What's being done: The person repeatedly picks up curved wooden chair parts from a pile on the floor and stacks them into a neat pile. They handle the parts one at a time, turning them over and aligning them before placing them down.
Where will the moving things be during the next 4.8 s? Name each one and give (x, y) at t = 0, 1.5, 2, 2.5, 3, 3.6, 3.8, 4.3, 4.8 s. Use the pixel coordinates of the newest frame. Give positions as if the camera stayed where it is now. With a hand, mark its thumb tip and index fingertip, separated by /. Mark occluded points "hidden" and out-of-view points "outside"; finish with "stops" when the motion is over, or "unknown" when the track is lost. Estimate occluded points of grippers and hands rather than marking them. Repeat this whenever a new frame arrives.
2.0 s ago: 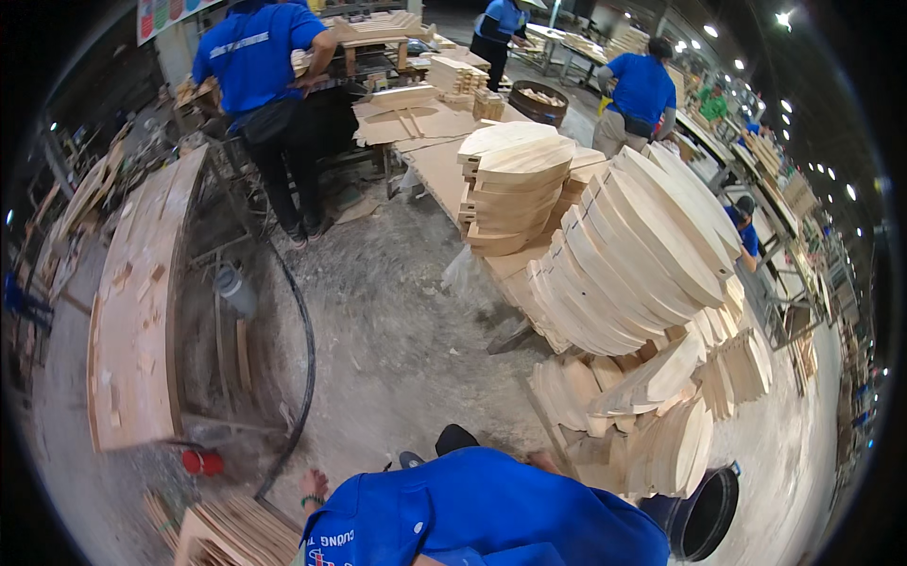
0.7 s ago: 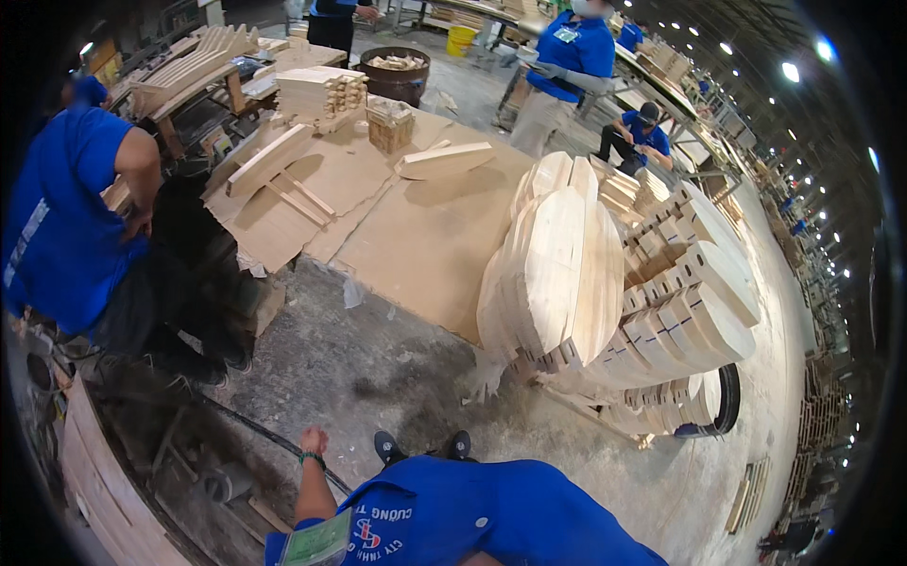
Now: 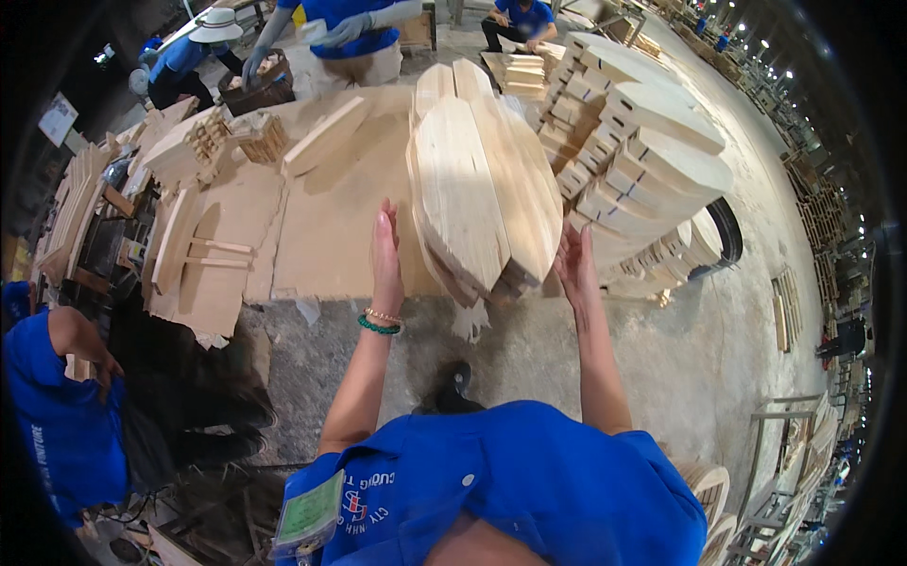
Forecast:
bundle of curved wooden parts: (483, 191) (481, 155) (452, 15) (460, 65) (451, 71) (433, 61) (433, 75) stops
left hand: (379, 220)/(386, 207) (404, 154)/(431, 155) outside/(431, 7) (428, 58)/(443, 73) (451, 68)/(434, 77) (426, 84)/(418, 94) (406, 105)/(404, 119) (427, 162)/(417, 166) (471, 204)/(435, 207)
right hand: (584, 229)/(554, 223) (566, 160)/(528, 162) (518, 21)/(493, 26) (516, 63)/(501, 73) (525, 74)/(516, 84) (511, 70)/(505, 84) (513, 83)/(515, 96) (551, 160)/(559, 162) (521, 181)/(524, 184)

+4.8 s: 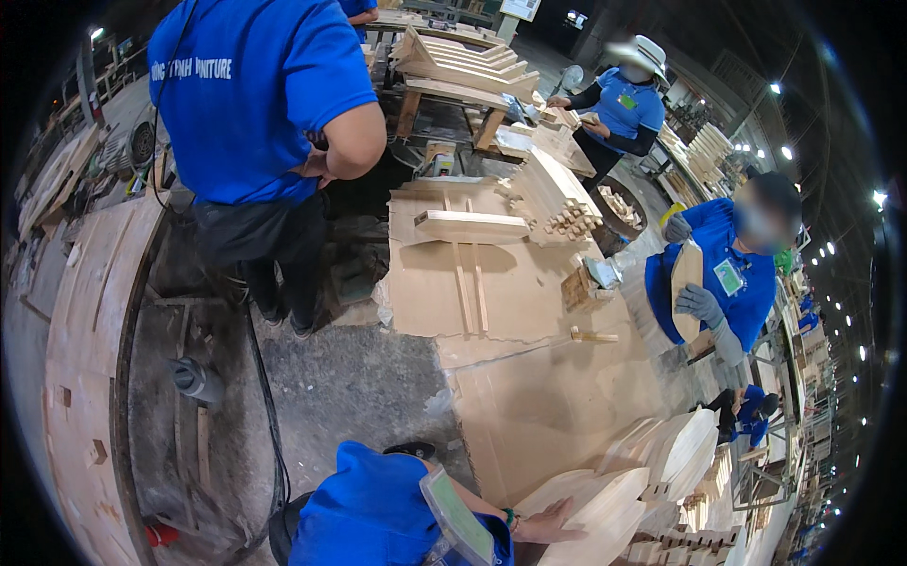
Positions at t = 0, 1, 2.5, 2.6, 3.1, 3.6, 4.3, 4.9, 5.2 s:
bundle of curved wooden parts: (592, 518) (581, 525) (688, 529) (710, 508) (732, 452) (733, 456) (728, 473) stops
bundle of curved wooden parts: hidden hidden (495, 518) (495, 518) (495, 518) (495, 518) (523, 513) (530, 517) (533, 517)
left hand: (585, 535)/(570, 498) (580, 477)/(577, 480) (669, 490)/(674, 473) (696, 462)/(698, 455) (711, 417)/(704, 414) (709, 407)/(700, 404) (547, 501)/(544, 483) (551, 494)/(548, 497) (549, 497)/(551, 498)
right hand: (611, 554)/(607, 551) outside/(582, 555) outside/(657, 548) (696, 542)/(684, 522) (724, 478)/(712, 470) (727, 481)/(715, 470) outside/(547, 555) (564, 563)/(550, 553) (562, 562)/(553, 552)

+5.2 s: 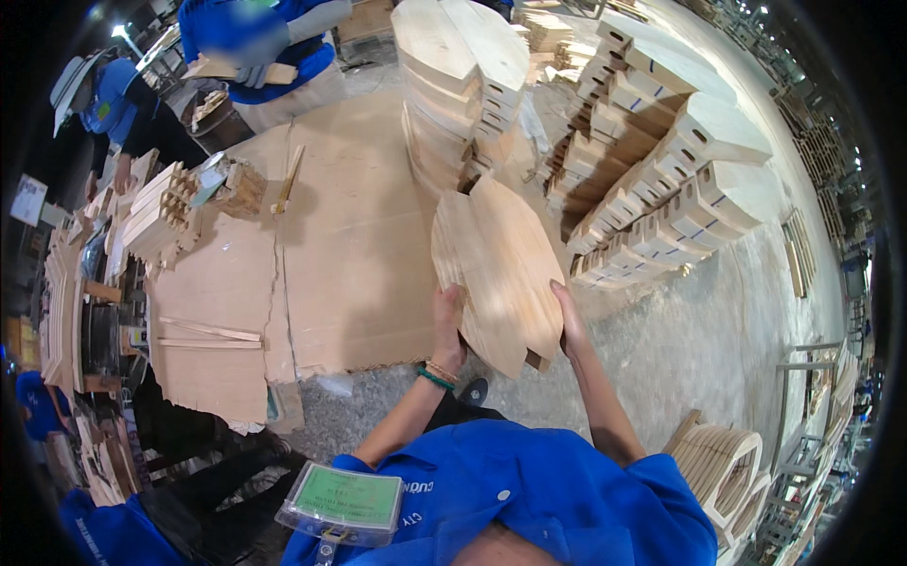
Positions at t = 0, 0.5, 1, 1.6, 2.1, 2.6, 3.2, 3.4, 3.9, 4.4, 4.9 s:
bundle of curved wooden parts: (499, 276) (488, 292) (472, 74) (460, 30) (435, 13) (435, 13) (435, 13) (435, 13) hidden hidden hidden
left hand: (455, 288)/(464, 276) (444, 316)/(436, 296) (382, 58)/(409, 52) (398, 8)/(403, 10) (430, 251)/(419, 236) (465, 287)/(442, 269) (708, 338)/(704, 339) (727, 319)/(721, 322) (744, 276)/(740, 290) (732, 246)/(730, 253) (737, 219)/(722, 216)
right hand: (556, 282)/(543, 279) (550, 319)/(544, 290) (568, 61)/(544, 59) (500, 8)/(503, 10) (562, 272)/(569, 255) (611, 425)/(605, 420) (666, 417)/(659, 416) (672, 426)/(664, 428) (733, 352)/(727, 355) (736, 240)/(739, 223) (735, 218)/(732, 194)

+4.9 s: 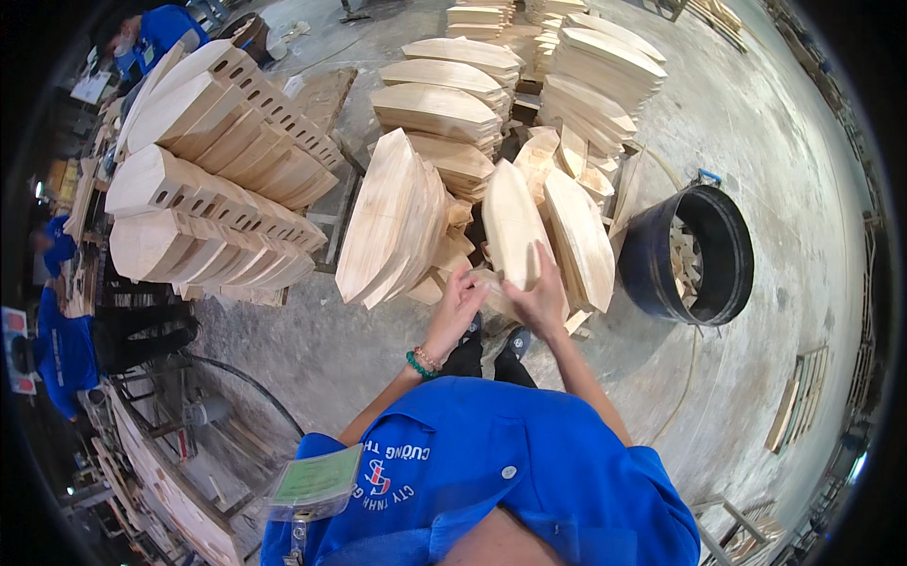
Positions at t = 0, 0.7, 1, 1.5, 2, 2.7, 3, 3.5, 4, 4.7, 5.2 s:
chalk-marked bundle of curved wooden parts: (546, 238) (566, 245) (561, 247) (554, 250) (561, 249) (559, 246) (557, 254) (554, 252) (562, 253) (549, 270) (551, 277)
left hand: (486, 285)/(474, 269) (351, 212)/(352, 202) (370, 217)/(350, 196) (528, 267)/(507, 267) (542, 265)/(537, 262) (534, 266)/(531, 264) (525, 276)/(527, 274) (525, 271)/(524, 270) (519, 276)/(511, 270) (501, 290)/(503, 288) (509, 296)/(505, 279)
right hand: (505, 285)/(540, 242) (541, 283)/(548, 258) (605, 253)/(617, 241) (593, 242)/(588, 240) (590, 250)/(580, 249) (594, 255)/(581, 252) (590, 270)/(579, 266) (602, 263)/(583, 268) (593, 269)/(577, 272) (584, 302)/(563, 307) (592, 321)/(583, 315)

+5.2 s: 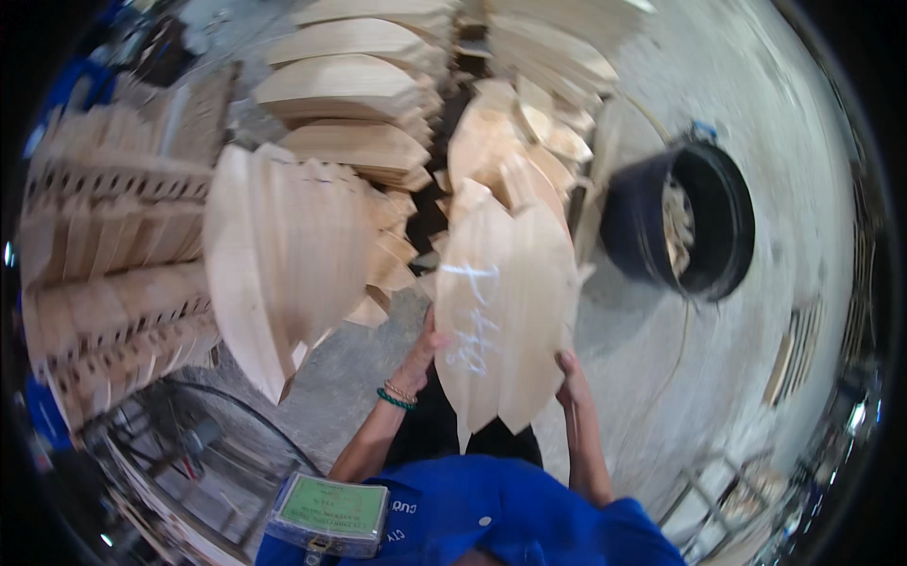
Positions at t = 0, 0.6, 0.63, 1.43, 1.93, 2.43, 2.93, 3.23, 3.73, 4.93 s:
chalk-marked bundle of curved wooden parts: (503, 311) (221, 549) (196, 559) (102, 461) (72, 365) (68, 337) (68, 334) (84, 356) stops
left hand: (450, 338)/(448, 300) outside/(222, 451) outside/(211, 467) (133, 462)/(138, 441) (91, 345)/(106, 334) (85, 306)/(104, 296) (87, 303)/(106, 290) (103, 332)/(114, 317) (210, 395)/(223, 396) (405, 332)/(412, 331)
right hand: (564, 350)/(553, 330) (569, 420)/(536, 363) (530, 436)/(498, 376) (133, 430)/(139, 390) (116, 341)/(134, 323) (108, 320)/(130, 301) (113, 309)/(122, 294) (142, 358)/(163, 344) (314, 480)/(327, 470) (512, 382)/(502, 381)

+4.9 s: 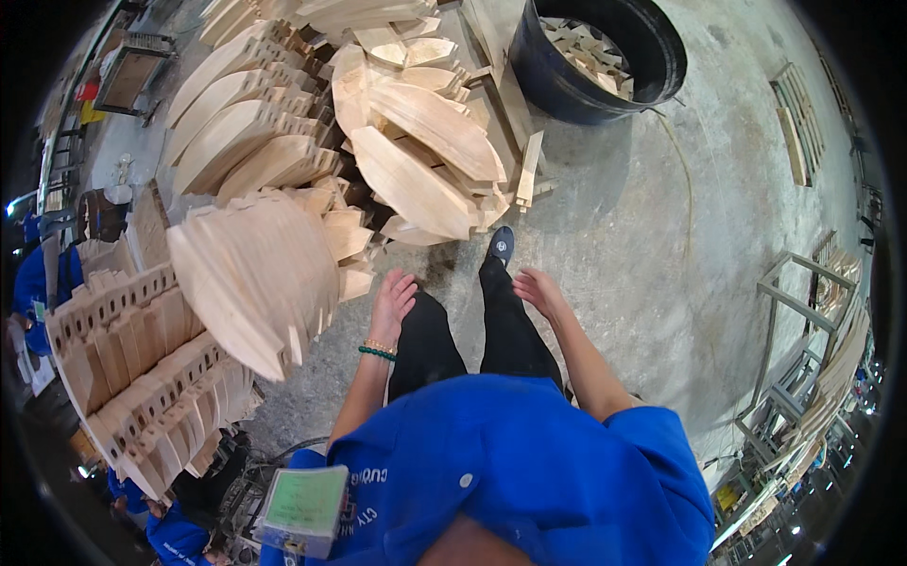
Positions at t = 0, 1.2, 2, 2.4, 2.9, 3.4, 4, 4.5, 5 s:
bundle of curved wooden parts: (425, 156) (429, 139) (427, 143) (421, 157) (450, 201) (337, 380) (290, 532) (202, 505) (165, 469)
left hand: (389, 271)/(402, 269) (382, 174)/(402, 170) (395, 185)/(417, 178) (407, 198)/(416, 193) (436, 243)/(438, 230) (389, 397)/(364, 356) (323, 532)/(320, 514) (210, 513)/(212, 500) (158, 459)/(162, 444)
right hand: (526, 266)/(519, 270) (466, 109)/(475, 109) (470, 127)/(476, 125) (466, 152)/(472, 139) (510, 206)/(513, 170) (437, 315)/(389, 228) (292, 510)/(266, 474) (199, 489)/(191, 454) (163, 456)/(165, 420)

